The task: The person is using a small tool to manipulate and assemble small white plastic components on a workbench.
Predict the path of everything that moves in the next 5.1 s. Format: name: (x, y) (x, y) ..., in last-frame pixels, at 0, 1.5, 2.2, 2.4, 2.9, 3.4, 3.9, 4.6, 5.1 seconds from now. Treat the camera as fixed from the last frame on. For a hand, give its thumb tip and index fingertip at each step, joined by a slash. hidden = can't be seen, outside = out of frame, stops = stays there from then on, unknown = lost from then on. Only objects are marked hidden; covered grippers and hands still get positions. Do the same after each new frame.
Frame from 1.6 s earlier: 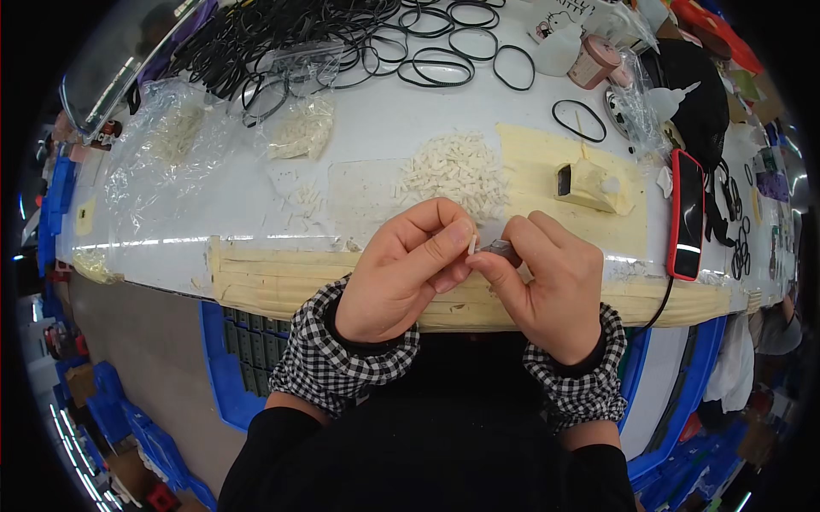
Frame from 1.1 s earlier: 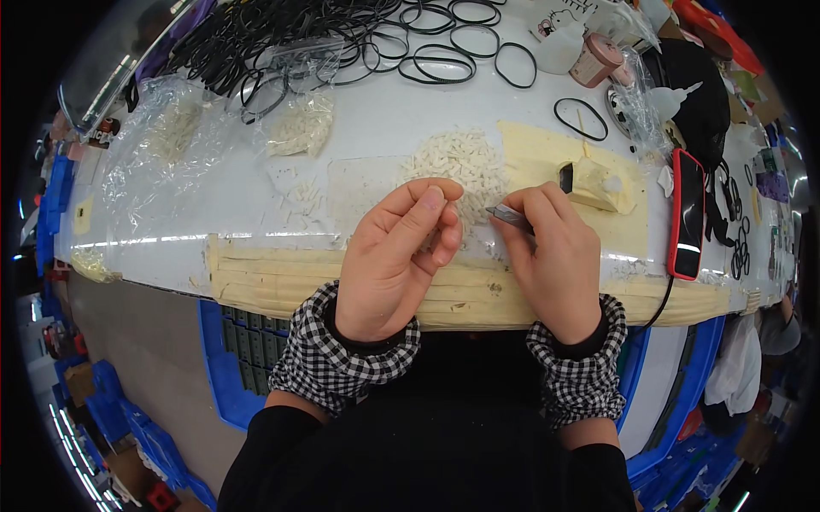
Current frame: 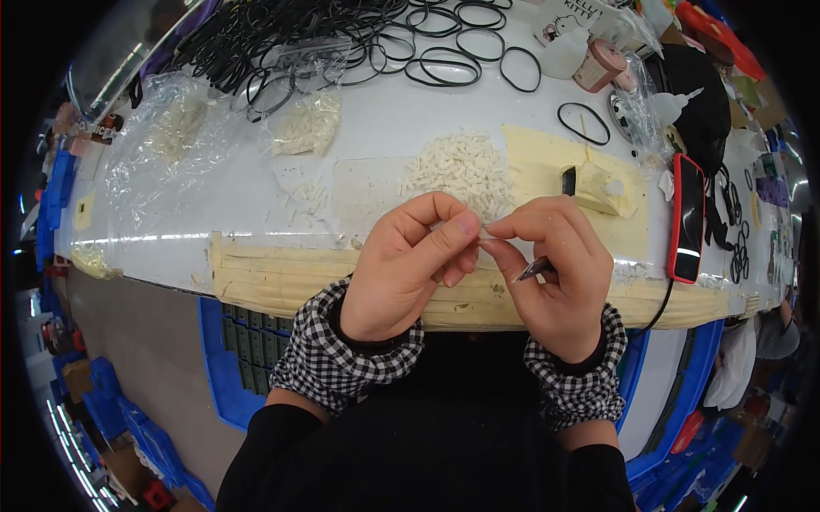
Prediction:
small grey metal blade tool: (536, 268) (510, 238) (501, 240) (501, 240) (501, 240) (501, 242) (508, 247) (502, 243) (499, 247)
right hand: (504, 243)/(504, 226) (469, 254)/(526, 245) (470, 253)/(515, 246) (469, 254)/(514, 247) (468, 255)/(513, 244) (468, 258)/(513, 251) (469, 267)/(513, 253) (467, 258)/(511, 247) (466, 261)/(512, 252)

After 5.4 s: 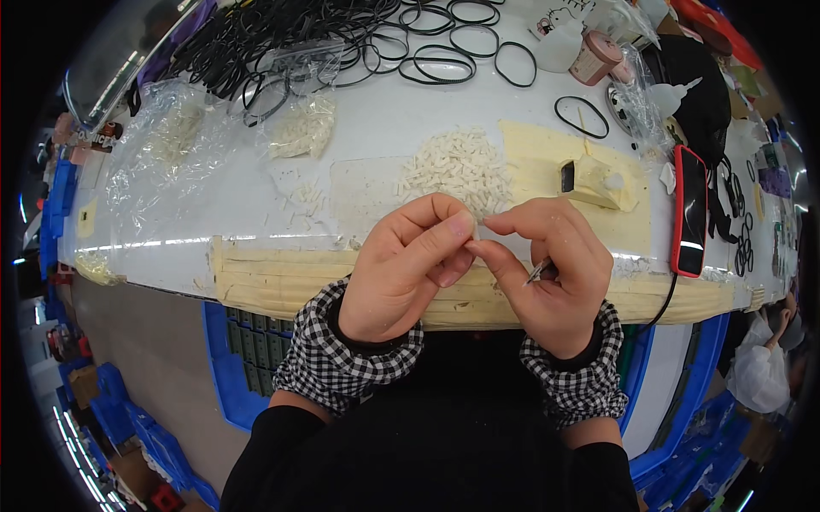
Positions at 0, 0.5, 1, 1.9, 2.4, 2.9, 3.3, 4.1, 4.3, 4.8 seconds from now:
small grey metal blade tool: (539, 269) (551, 264) (553, 219) (552, 237) (515, 239) (513, 246) (511, 253) (534, 219) (513, 216) (534, 242)
small white plastic piece: (475, 232) (484, 226) (459, 218) hidden hidden hidden hidden hidden hidden hidden
small white plastic piece: hidden hidden hidden (494, 226) (481, 235) (487, 252) (488, 255) (455, 216) hidden hidden
left hand: (458, 215)/(472, 231) (460, 217)/(473, 230) (438, 209)/(451, 209) (471, 228)/(491, 236) (460, 216)/(474, 227) (474, 232)/(485, 245) (474, 239)/(480, 252) (440, 203)/(464, 201) (432, 196)/(460, 192) (467, 221)/(485, 217)
right hand: (486, 241)/(498, 221) (495, 234)/(505, 222) (538, 218)/(538, 202) (501, 223)/(512, 217) (474, 258)/(500, 240) (479, 268)/(527, 250) (480, 274)/(530, 257) (535, 225)/(537, 204) (525, 219)/(526, 201) (510, 242)/(512, 226)

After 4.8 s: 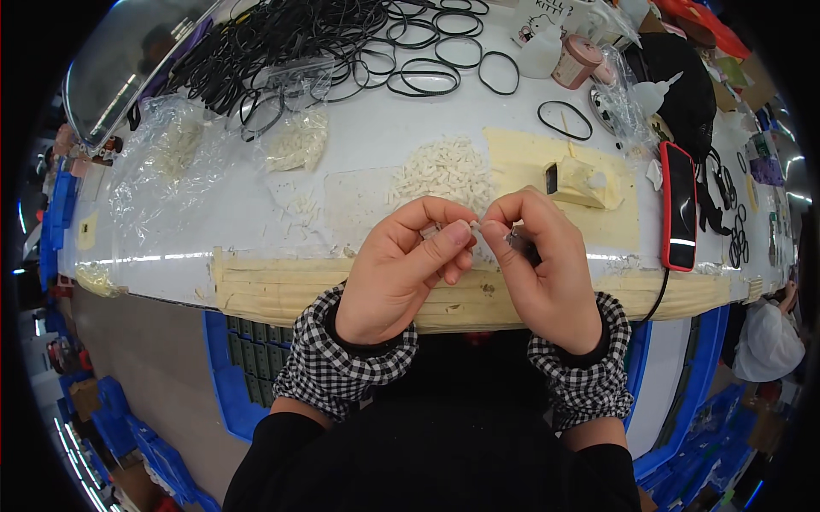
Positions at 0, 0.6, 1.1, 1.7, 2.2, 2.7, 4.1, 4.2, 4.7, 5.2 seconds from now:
small grey metal blade tool: (520, 243) (496, 236) (505, 234) (516, 232) (471, 243) (501, 271) (528, 282) (524, 289) (521, 295) (491, 239)
handful of small white plastic pieces: (429, 233) hidden hidden hidden (401, 227) (428, 234) hidden hidden hidden hidden
small white plastic piece: (475, 225) (466, 240) (468, 243) (456, 231) hidden hidden hidden hidden hidden hidden
small white plastic piece: hidden hidden hidden hidden hidden (477, 240) (480, 238) (479, 239) (472, 246) (458, 241)
left hand: (454, 225)/(472, 221) (448, 223)/(463, 237) (449, 222)/(461, 235) (441, 215)/(452, 230) (384, 190)/(407, 181) (457, 227)/(469, 230) (459, 240)/(473, 239) (460, 240)/(475, 239) (448, 228)/(467, 238) (443, 225)/(456, 238)
right hand: (497, 244)/(498, 228) (467, 257)/(509, 240) unknown

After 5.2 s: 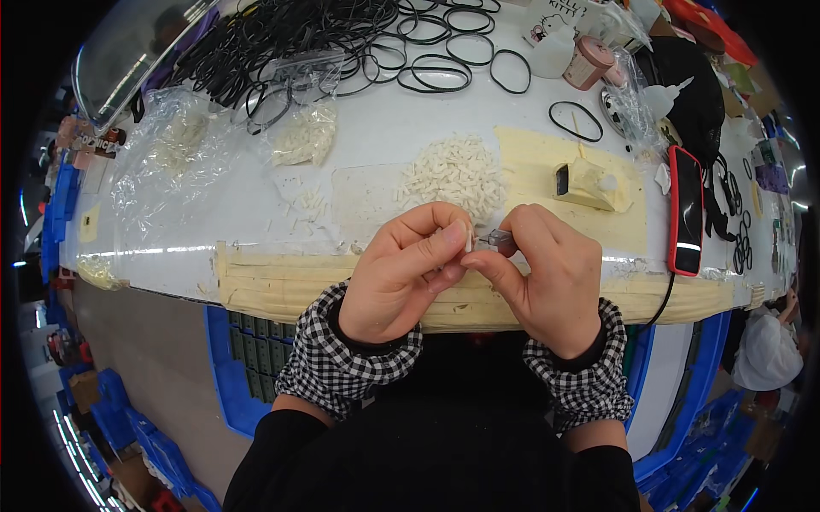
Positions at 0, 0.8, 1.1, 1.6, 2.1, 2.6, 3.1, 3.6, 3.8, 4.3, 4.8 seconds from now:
small grey metal blade tool: (500, 239) (496, 244) (516, 238) (470, 245) (517, 270) (503, 242) (493, 244) (494, 244) (493, 244) (553, 223) (500, 232)
handful of small white plastic pieces: hidden hidden (418, 238) (397, 228) hidden hidden hidden hidden hidden hidden (417, 235)
small white plastic piece: (468, 241) (469, 242) (432, 212) hidden hidden hidden hidden hidden hidden hidden hidden
small white plastic piece: hidden hidden hidden hidden hidden (463, 243) (465, 247) (467, 246) (467, 246) (450, 221) hidden
left hand: (453, 224)/(465, 237) (451, 225)/(463, 241) (417, 199)/(434, 199) (381, 188)/(399, 174) (453, 221)/(467, 228) (449, 216)/(466, 248) (454, 219)/(469, 249) (453, 218)/(469, 246) (453, 218)/(470, 244) (431, 199)/(458, 219) (411, 198)/(436, 189)
right hand: (464, 258)/(513, 245) (464, 263)/(511, 256) (492, 245)/(513, 236) (486, 250)/(481, 236) (482, 243)/(492, 235) (465, 259)/(512, 241) (462, 259)/(506, 247) (463, 259)/(507, 251) (463, 259)/(507, 251) (521, 219)/(544, 221) (505, 242)/(510, 225)

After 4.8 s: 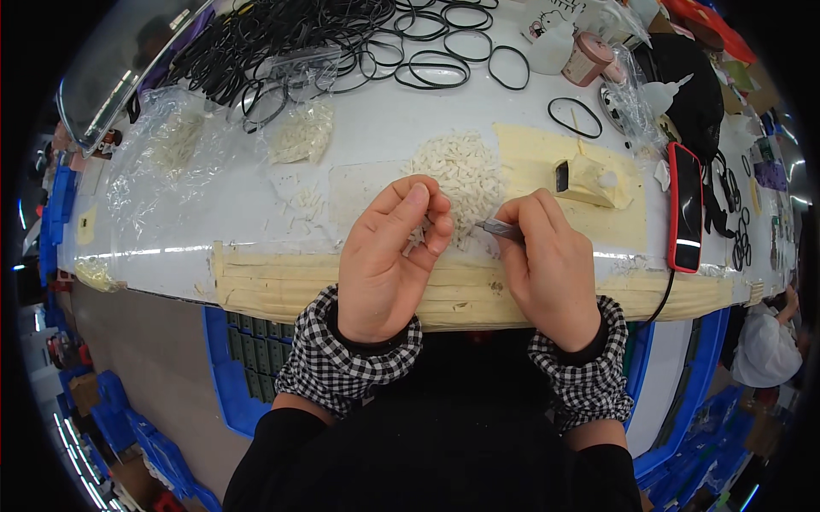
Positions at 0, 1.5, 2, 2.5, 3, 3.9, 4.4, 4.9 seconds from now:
small grey metal blade tool: (501, 229) (495, 244) (498, 242) (500, 245) (508, 231) (534, 239) (526, 249) (506, 234)
right hand: (505, 239)/(511, 222) (464, 258)/(512, 249) (465, 259)/(513, 250) (483, 252)/(503, 241) (501, 237)/(506, 221) (497, 235)/(505, 225) (487, 240)/(495, 227) (475, 250)/(509, 236)

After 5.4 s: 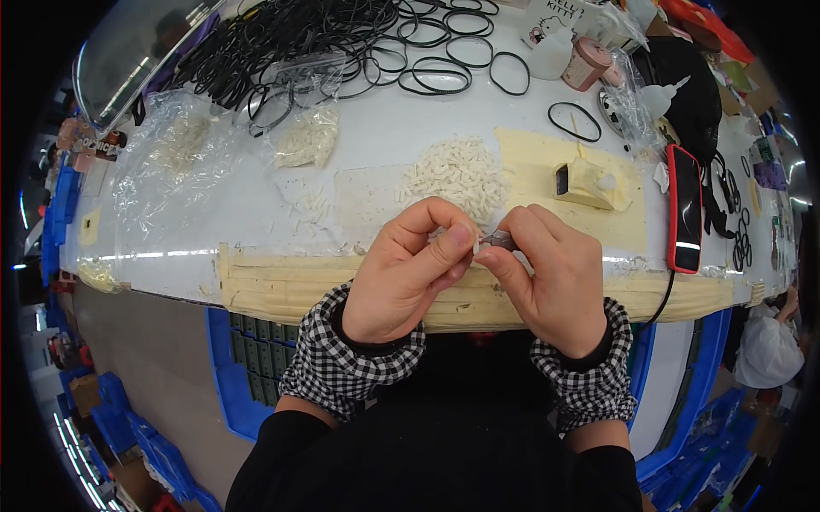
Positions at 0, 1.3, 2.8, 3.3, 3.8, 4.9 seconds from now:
small grey metal blade tool: (498, 239) (507, 252) (502, 248) (525, 235) (485, 233) (527, 260)
small white plastic piece: hidden (483, 236) (479, 246) (463, 226) hidden hidden
right hand: (473, 254)/(510, 245) (506, 237)/(511, 225) (478, 257)/(518, 253) (494, 246)/(525, 241) (494, 241)/(500, 227) (496, 246)/(485, 222)

